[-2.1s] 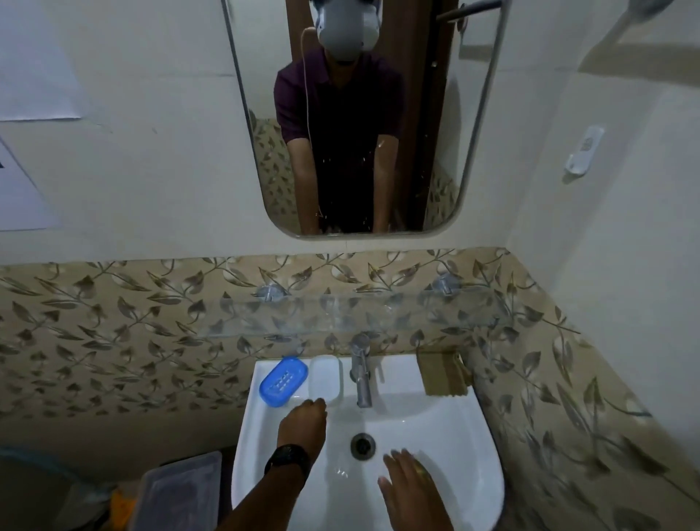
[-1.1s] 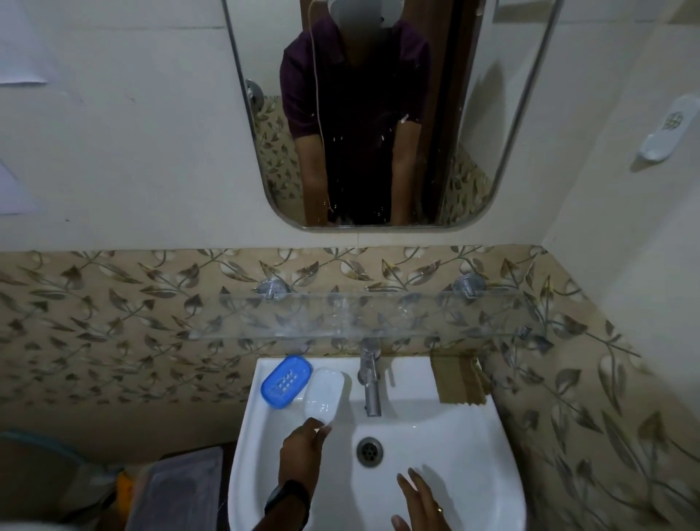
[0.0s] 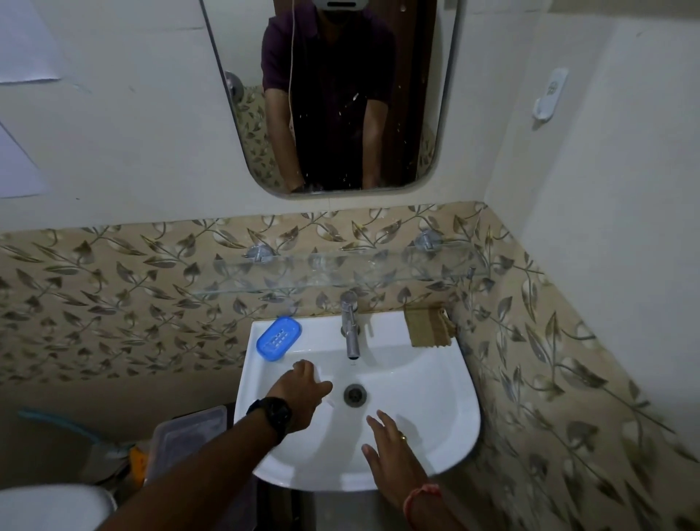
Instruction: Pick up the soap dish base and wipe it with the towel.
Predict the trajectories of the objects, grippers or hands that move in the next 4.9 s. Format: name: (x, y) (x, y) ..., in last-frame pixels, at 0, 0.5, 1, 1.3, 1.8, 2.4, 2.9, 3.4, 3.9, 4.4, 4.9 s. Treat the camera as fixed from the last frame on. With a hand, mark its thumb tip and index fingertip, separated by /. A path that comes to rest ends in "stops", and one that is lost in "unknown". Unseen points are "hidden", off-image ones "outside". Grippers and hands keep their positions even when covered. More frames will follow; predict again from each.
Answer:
white plastic soap dish half: (311, 378) (322, 369) (299, 398) (305, 390) (303, 356) (314, 346) (320, 357) (316, 357) (310, 356) (312, 343) (306, 345)
small olive-brown towel: (429, 326) (429, 326) (424, 320) (422, 315) (341, 345) (318, 336) (316, 336) (317, 392) (319, 380) (320, 367) (317, 339)
left hand: (317, 396)/(323, 381) (341, 395)/(333, 371) (321, 423)/(293, 389) (320, 408)/(301, 378) (284, 333)/(311, 334) (294, 321)/(334, 328) (298, 324)/(334, 326) (298, 323)/(324, 333) (298, 320)/(325, 333) (292, 314)/(326, 319) (289, 327)/(314, 319)
right hand: (362, 444)/(367, 417) (382, 410)/(386, 383) (409, 328)/(429, 318) (422, 322)/(427, 316) (341, 346)/(342, 328) (325, 344)/(321, 344) (330, 338)/(325, 336) (335, 391)/(325, 390) (327, 374)/(318, 377) (308, 347)/(293, 344) (307, 323)/(296, 315)

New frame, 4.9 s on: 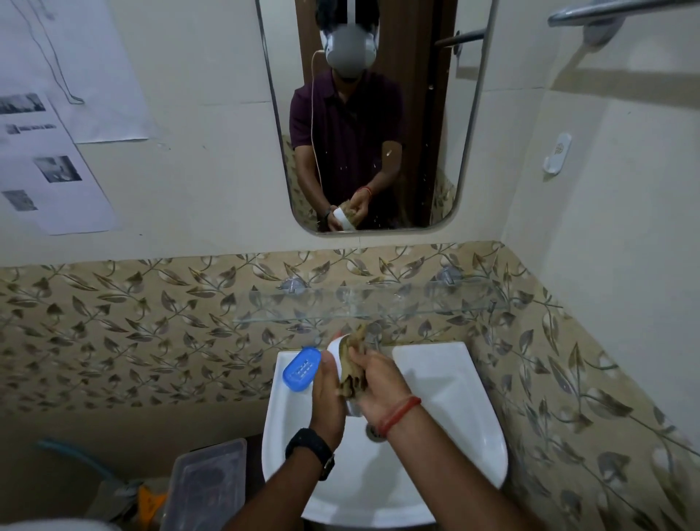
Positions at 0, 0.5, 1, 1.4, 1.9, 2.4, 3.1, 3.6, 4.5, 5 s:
white plastic soap dish half: (343, 370) (346, 350) (350, 340) (352, 339) (344, 342) (356, 354) (365, 356) (351, 358) (343, 372) (318, 331)
small olive-brown towel: (353, 365) (354, 381) (358, 365) (366, 357) (356, 372) (361, 382) (381, 400) (355, 333) (337, 340) (327, 353)
left hand: (330, 352)/(349, 346) (331, 319)/(347, 322) (331, 311)/(347, 316) (338, 308)/(359, 313) (327, 310)/(345, 314) (350, 322)/(358, 314) (355, 324)/(369, 314) (344, 318)/(359, 323) (328, 321)/(352, 332) (298, 321)/(337, 332)
right hand: (345, 349)/(334, 341) (368, 374)/(343, 369) (367, 372)/(354, 369) (354, 345)/(338, 337) (373, 369)/(349, 370) (367, 383)/(355, 389) (369, 383)/(363, 385) (365, 354)/(349, 328) (361, 356)/(345, 324) (355, 376)/(334, 335)

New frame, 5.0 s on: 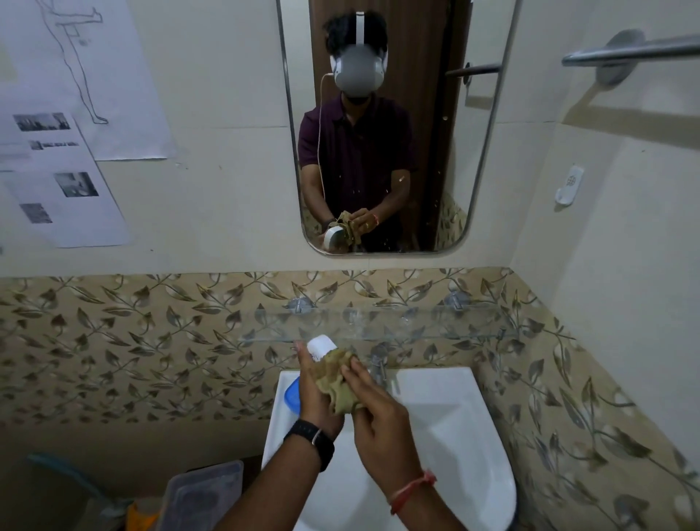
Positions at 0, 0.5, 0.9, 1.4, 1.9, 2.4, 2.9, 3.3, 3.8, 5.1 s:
white plastic soap dish half: (326, 355) (337, 348) (356, 332) (359, 329) (364, 334) (378, 334) (367, 346) (349, 334) (338, 357) (357, 379)
small olive-brown towel: (336, 379) (366, 347) (375, 378) (383, 372) (389, 373) (389, 379) (381, 340) (352, 362) (357, 369) (377, 342)
left hand: (306, 344)/(345, 356) (312, 339)/(336, 330) (332, 334)/(340, 329) (364, 344)/(370, 332) (371, 358)/(382, 348) (377, 359)/(381, 335) (372, 363)/(380, 338) (345, 371)/(348, 342) (338, 379)/(343, 353) (385, 400)/(359, 347)
right hand: (364, 404)/(343, 361) (380, 376)/(379, 334) (376, 370)/(369, 366) (380, 368)/(371, 366) (385, 373)/(377, 355) (402, 399)/(386, 358) (395, 354)/(383, 320) (373, 380)/(352, 341) (369, 381)/(356, 348) (397, 348)/(376, 321)

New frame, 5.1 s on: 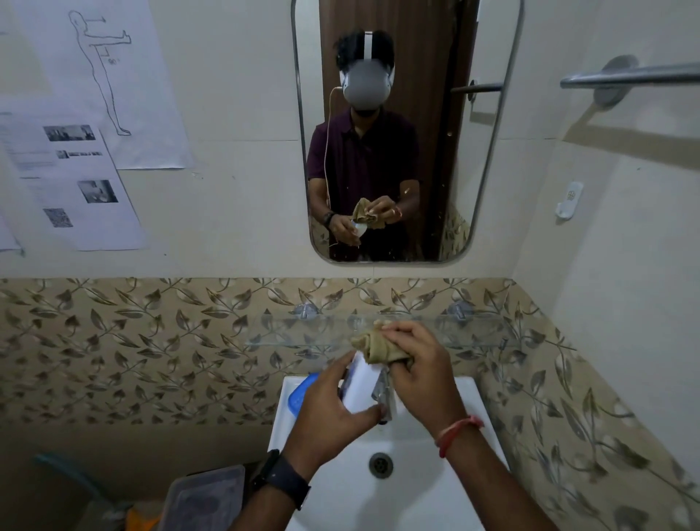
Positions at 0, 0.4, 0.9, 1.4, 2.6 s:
white plastic soap dish half: (361, 383) (353, 376) (322, 349) (324, 355) (311, 366)
small olive-brown towel: (381, 347) (381, 339) (348, 449) (354, 439) (399, 395)
left hand: (388, 404)/(363, 352) (369, 381)/(366, 362) (293, 334)/(326, 329) (299, 341)/(342, 343) (286, 352)/(311, 344)
right hand: (400, 353)/(380, 327) (383, 340)/(375, 334) (348, 438)/(336, 432) (355, 428)/(346, 412) (400, 384)/(393, 374)

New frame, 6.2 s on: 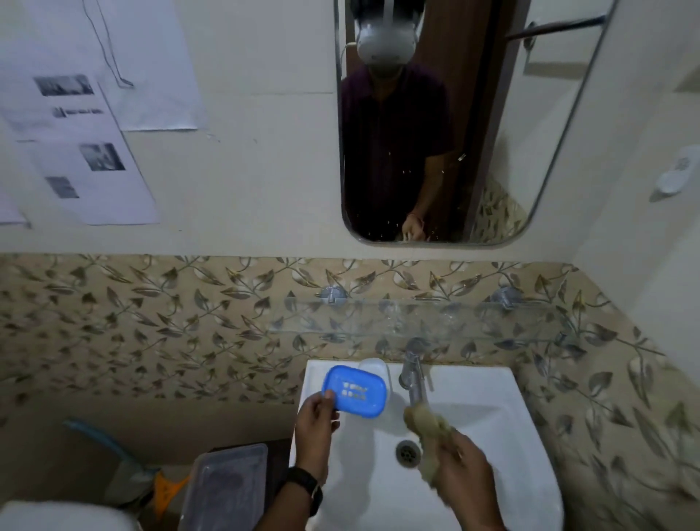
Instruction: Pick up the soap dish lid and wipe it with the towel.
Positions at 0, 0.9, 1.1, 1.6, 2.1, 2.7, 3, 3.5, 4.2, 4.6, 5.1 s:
blue slotted soap dish half: hidden (412, 399) (406, 397) (402, 390) (397, 384) (416, 404) (405, 388) (414, 394) (419, 384) (396, 369) (408, 382)
small olive-brown towel: hidden (444, 384) (413, 392) (413, 412) (409, 414) (421, 374) (418, 435) (425, 451) (428, 370) (421, 385) (417, 384)

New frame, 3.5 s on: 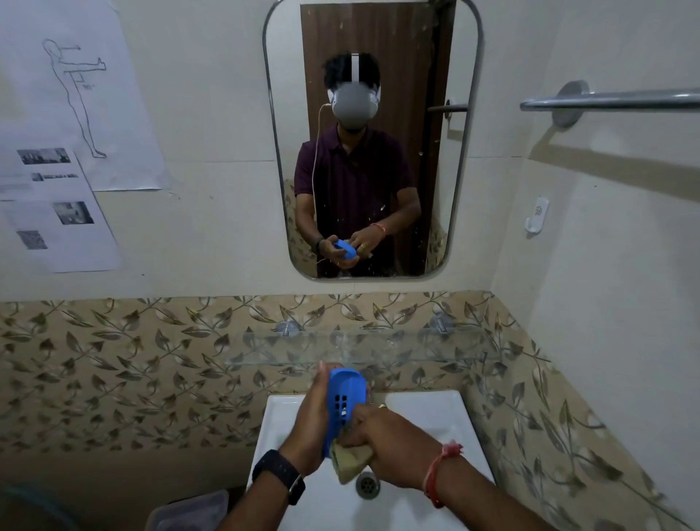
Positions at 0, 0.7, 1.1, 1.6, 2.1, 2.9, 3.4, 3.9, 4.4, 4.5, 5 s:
blue slotted soap dish half: (345, 408) (345, 398) (330, 387) (338, 397) (341, 403) (336, 417) (327, 412) (341, 416) (331, 413) stops
small olive-brown towel: (351, 458) (349, 383) (347, 398) (344, 397) (341, 389) (345, 469) (343, 454) (346, 396) (330, 382) (319, 399) (322, 394)
left hand: (325, 365)/(360, 380) (324, 360)/(365, 363) (302, 352)/(345, 360) (312, 357)/(351, 364) (313, 361)/(349, 368) (314, 375)/(344, 382) (308, 365)/(341, 381) (320, 370)/(361, 380) (298, 368)/(348, 378) stops
right hand: (357, 441)/(340, 449) (336, 365)/(332, 370) (356, 395)/(345, 385) (357, 395)/(343, 378) (356, 390)/(344, 373) (353, 452)/(339, 452) (349, 442)/(332, 439) (339, 379)/(337, 381) (340, 381)/(333, 372) (324, 400)/(313, 397) (336, 398)/(316, 380)

